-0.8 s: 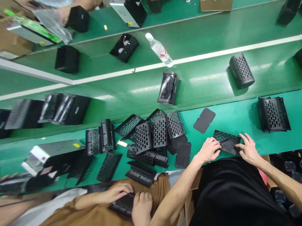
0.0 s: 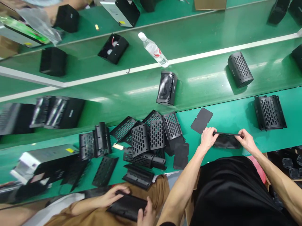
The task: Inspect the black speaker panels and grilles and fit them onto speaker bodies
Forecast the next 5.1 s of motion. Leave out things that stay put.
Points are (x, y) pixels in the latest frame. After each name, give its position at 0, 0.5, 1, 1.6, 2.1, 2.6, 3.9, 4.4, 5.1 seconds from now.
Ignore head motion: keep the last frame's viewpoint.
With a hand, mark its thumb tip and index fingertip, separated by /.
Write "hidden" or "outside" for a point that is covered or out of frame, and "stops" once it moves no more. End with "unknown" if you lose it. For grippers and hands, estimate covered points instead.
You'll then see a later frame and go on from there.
black mesh fabric sheet: (227, 141) (224, 135) (222, 137) (222, 138) (221, 139) (221, 140) (219, 141) (180, 135) (166, 160)
curved black grille panel: (227, 140) (223, 134) (222, 136) (222, 137) (221, 138) (221, 139) (219, 140) (178, 136) (162, 163)
black speaker body: (167, 88) (167, 88) (167, 88) (167, 88) (167, 88) (167, 88) (167, 88) (167, 88) (184, 74)
left hand: (219, 134)/(217, 133) (209, 134)/(210, 127) (207, 134)/(207, 128) (204, 133)/(207, 128) (205, 133)/(207, 130) (204, 134)/(206, 129) (193, 145)/(199, 126) (169, 151)/(178, 123) (146, 175)/(159, 141)
right hand: (235, 135)/(239, 136) (234, 126)/(237, 125) (235, 130)/(237, 128) (235, 131)/(238, 130) (234, 132)/(237, 131) (234, 132)/(238, 132) (236, 132)/(238, 129) (198, 114)/(200, 112) (197, 76)/(196, 77)

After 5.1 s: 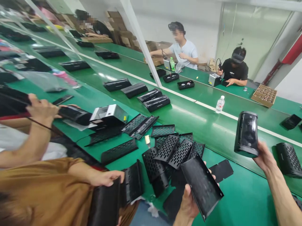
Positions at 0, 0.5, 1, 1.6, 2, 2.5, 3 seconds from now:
black mesh fabric sheet: (201, 186) (228, 191) hidden hidden hidden hidden hidden
curved black grille panel: (201, 186) (226, 205) (218, 213) hidden hidden hidden hidden
black speaker body: (247, 134) (262, 187) (245, 202) (246, 201) (260, 188) (253, 195) (255, 183)
left hand: (185, 186)/(202, 164) (217, 191)/(237, 174) (227, 207)/(244, 177) (232, 204)/(250, 177) (246, 191)/(244, 161) (232, 183)/(231, 151) (231, 179)/(233, 160)
right hand: (255, 140)/(247, 138) (275, 205)/(265, 163) (251, 212)/(253, 164) (255, 211)/(256, 167) (258, 211)/(278, 188) (271, 214)/(276, 185) (255, 210)/(262, 172)

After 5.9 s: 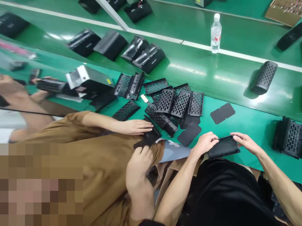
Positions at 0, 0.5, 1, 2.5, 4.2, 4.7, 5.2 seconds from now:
curved black grille panel: (223, 147) (234, 147) (235, 140) (233, 139) hidden (218, 169) (231, 151)
black speaker body: hidden hidden hidden hidden (179, 199) (192, 202) (262, 161)
left hand: (218, 142)/(219, 142) (223, 126)/(224, 132) (225, 134)/(225, 133) (220, 140)/(220, 136) (185, 188)/(175, 191) (190, 225)/(172, 222) (222, 153)/(225, 147)
right hand: (233, 139)/(232, 137) (249, 143)/(246, 146) (248, 139)/(247, 143) (246, 136)/(246, 135) unknown

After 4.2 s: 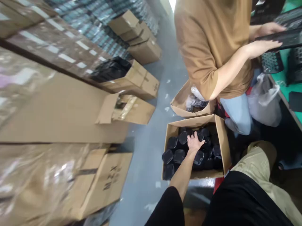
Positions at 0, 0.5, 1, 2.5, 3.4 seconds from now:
black speaker body: (194, 139) (238, 151) hidden outside outside
left hand: (205, 140)/(198, 132) (215, 163)/(204, 135) outside outside outside

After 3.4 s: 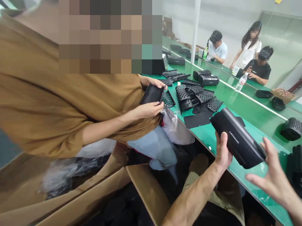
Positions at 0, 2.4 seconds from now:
curved black grille panel: (232, 146) (242, 154)
black speaker body: (238, 137) (244, 153)
left hand: (225, 132)/(224, 124) (233, 136)/(230, 135)
right hand: (246, 162)/(263, 134) (262, 152)/(253, 152)

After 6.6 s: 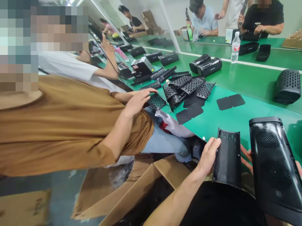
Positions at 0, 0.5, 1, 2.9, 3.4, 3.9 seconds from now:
curved black grille panel: (228, 158) (226, 159) (221, 157) (222, 165) (221, 159) (218, 157)
left hand: (220, 138)/(218, 148) (211, 141)/(229, 149) (202, 143)/(229, 148) (224, 170)/(225, 156) (212, 154)/(221, 149) (205, 147)/(223, 146)

